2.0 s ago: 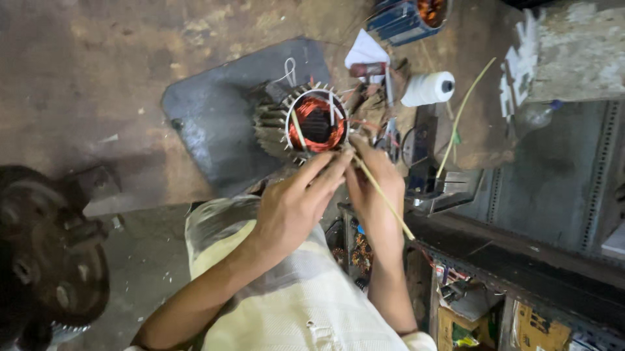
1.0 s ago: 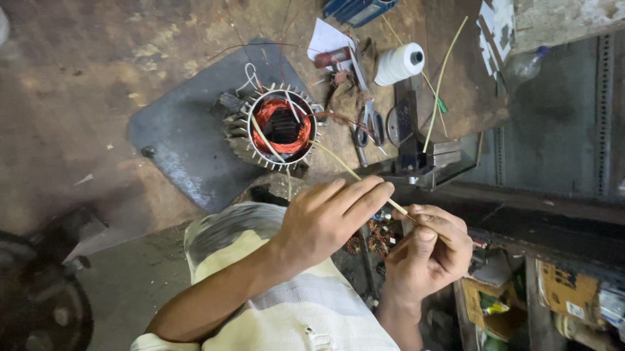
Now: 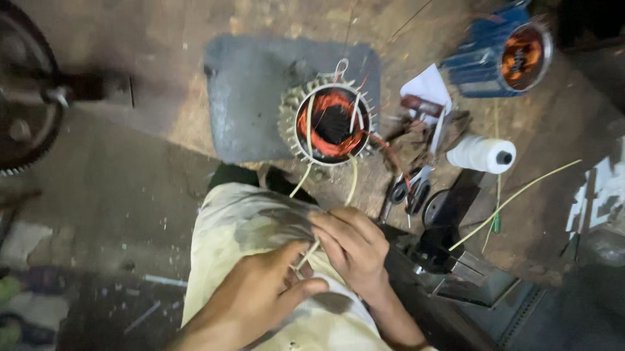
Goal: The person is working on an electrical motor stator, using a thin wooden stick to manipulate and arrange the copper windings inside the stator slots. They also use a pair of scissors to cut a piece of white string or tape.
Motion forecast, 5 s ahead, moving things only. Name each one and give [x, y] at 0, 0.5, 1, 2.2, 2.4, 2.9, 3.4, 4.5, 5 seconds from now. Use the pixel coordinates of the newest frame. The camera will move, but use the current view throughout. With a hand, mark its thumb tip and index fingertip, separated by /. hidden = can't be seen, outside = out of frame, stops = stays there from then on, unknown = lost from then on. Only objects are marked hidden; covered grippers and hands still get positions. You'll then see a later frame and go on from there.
thick yellow insulating sleeve: [350, 200] [393, 187] [401, 172] [405, 175] [403, 169] [373, 140] [347, 161] [320, 169] [322, 168]
left hand: [313, 284]/[304, 245] [312, 213]/[314, 196] [311, 190]/[297, 177] [305, 182]/[300, 171] [307, 196]/[302, 184] [304, 189]/[304, 173] [316, 195]/[312, 195] [282, 263]/[279, 265] [276, 245]/[274, 236]
right hand: [315, 233]/[319, 219] [348, 216]/[352, 202] [368, 190]/[375, 179] [373, 189]/[387, 184] [371, 186]/[380, 176] [342, 165]/[345, 151] [349, 163]/[350, 145] [348, 174]/[348, 163] [353, 176]/[350, 162]

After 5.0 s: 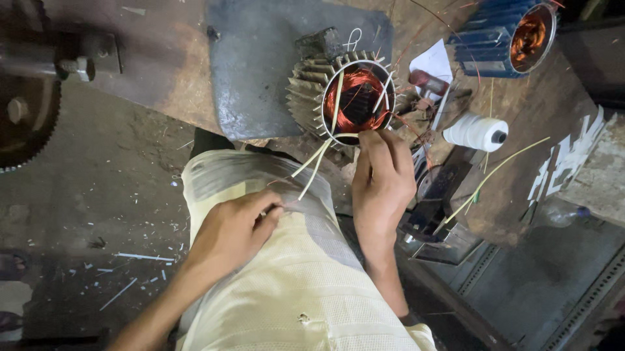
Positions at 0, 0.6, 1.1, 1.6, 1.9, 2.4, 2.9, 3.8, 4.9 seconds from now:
thick yellow insulating sleeve: [337, 137] [349, 137] [353, 131] [355, 124] [347, 133] [343, 125] [350, 121] [354, 127] [372, 145]
left hand: [279, 213]/[276, 204] [265, 182]/[270, 175] [309, 160]/[314, 147] [318, 153]/[313, 146] [315, 150]/[315, 141] [308, 140]/[327, 148] [305, 148]/[319, 155] [304, 166]/[308, 170] [296, 151]/[298, 116]
right hand: [368, 147]/[368, 132] [375, 155]/[385, 148] [389, 130]/[396, 116] [363, 121]/[388, 114] [366, 127]/[378, 123] [372, 115]/[375, 118] [377, 113]/[385, 112] [366, 133]/[386, 125] [393, 154]/[396, 142]

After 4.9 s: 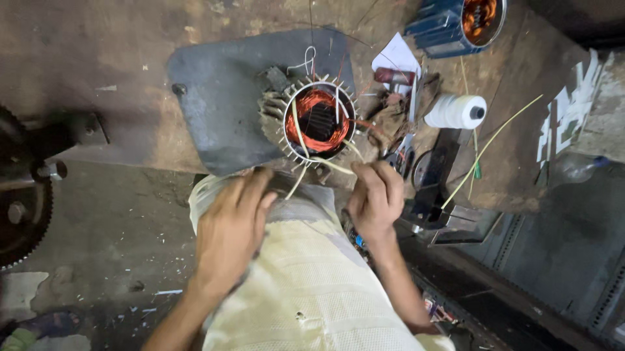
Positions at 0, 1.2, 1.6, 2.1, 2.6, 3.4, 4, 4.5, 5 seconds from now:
thick yellow insulating sleeve: [340, 169] [439, 168] [512, 215] [488, 217] [427, 257] [370, 179] [393, 210] [387, 185] [399, 219]
black-handled scissors: [405, 146] [395, 164] [427, 247] [419, 229] [406, 153] [404, 142] stops
left hand: [272, 197]/[264, 168] [429, 174]/[457, 163] [498, 221]/[530, 207] [464, 225]/[484, 220] [436, 247]/[456, 217] [380, 208]/[407, 193] [364, 202]/[393, 188] [405, 242]/[445, 229] [367, 219]/[399, 199]
right hand: [363, 170]/[359, 161] [398, 177]/[399, 161] [405, 249]/[462, 214] [398, 231]/[452, 206] [395, 193]/[431, 172] [411, 255]/[425, 245] [405, 254]/[416, 248] [441, 273]/[446, 269] [456, 279]/[459, 269]

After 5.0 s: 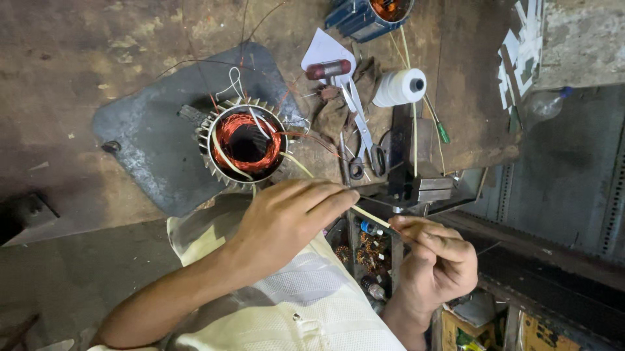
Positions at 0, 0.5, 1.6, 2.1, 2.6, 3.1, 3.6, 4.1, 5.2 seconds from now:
thick yellow insulating sleeve: [356, 209] [350, 202] [312, 166] [328, 161] [323, 151] [306, 143] [273, 186] [281, 184] [273, 178]
left hand: [327, 218]/[349, 191] [320, 208]/[336, 183] [292, 256]/[285, 240] [281, 221]/[256, 210] [262, 217]/[271, 212] [263, 222]/[268, 213] [273, 222]/[268, 205] [276, 247]/[278, 224] [267, 210]/[279, 214]
right hand: [422, 251]/[425, 240] [417, 254]/[421, 242] [322, 217]/[304, 199] [326, 182]/[325, 172] [324, 171]/[319, 156] [285, 182]/[267, 164] [288, 190]/[276, 176] [295, 187]/[284, 182] [289, 172]/[278, 163]

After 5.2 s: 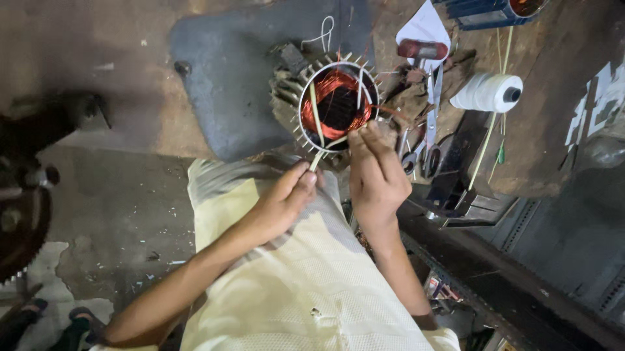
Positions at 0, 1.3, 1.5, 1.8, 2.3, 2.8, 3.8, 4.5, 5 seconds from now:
thin yellow insulating sleeve: [500, 59] [500, 59] [500, 59] [500, 59] [500, 59] [500, 59] [542, 124] [346, 189] [331, 197]
left hand: [314, 175]/[323, 183] [326, 89]/[330, 75] [270, 106]/[278, 95] [326, 186]/[349, 174] [339, 149]/[368, 138] [318, 199]/[352, 188] outside/[106, 334] [296, 233]/[323, 231] [292, 156]/[322, 137]
right hand: [358, 143]/[355, 130] [397, 184]/[385, 157] [417, 125]/[404, 84] [432, 119]/[429, 101] outside/[492, 350] [440, 200]/[447, 187] [517, 153]/[520, 142] [376, 227]/[386, 217] [347, 236]/[357, 231]

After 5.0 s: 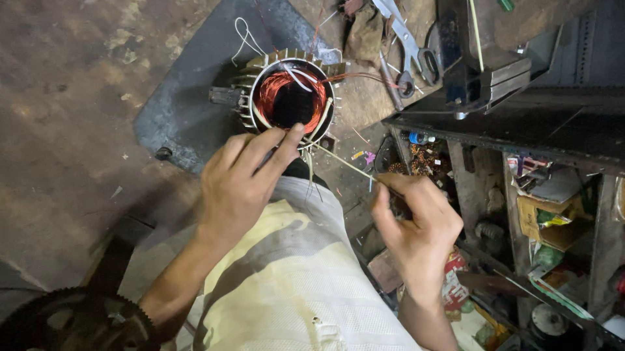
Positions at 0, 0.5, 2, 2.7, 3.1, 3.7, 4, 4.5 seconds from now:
black-handled scissors: [406, 41] [406, 41] [406, 41] [406, 41] [429, 32] [468, 109] [435, 106] [462, 50]
thin yellow insulating sleeve: [347, 164] [341, 172] [488, 222] [542, 7] [463, 57] [449, 68] [446, 77] [509, 37]
left hand: [293, 155]/[303, 126] [294, 161]/[307, 136] [472, 231]/[484, 220] [577, 19]/[581, 5] [438, 80]/[432, 76] [433, 82]/[427, 77] [436, 88]/[428, 84] [515, 163]/[510, 155]
right hand: [380, 186]/[384, 177] [352, 192]/[345, 179] [457, 235]/[454, 226] [600, 32]/[623, 9] [424, 84]/[436, 40] [447, 164]/[440, 138] [429, 164]/[422, 133] [439, 104]/[452, 66]

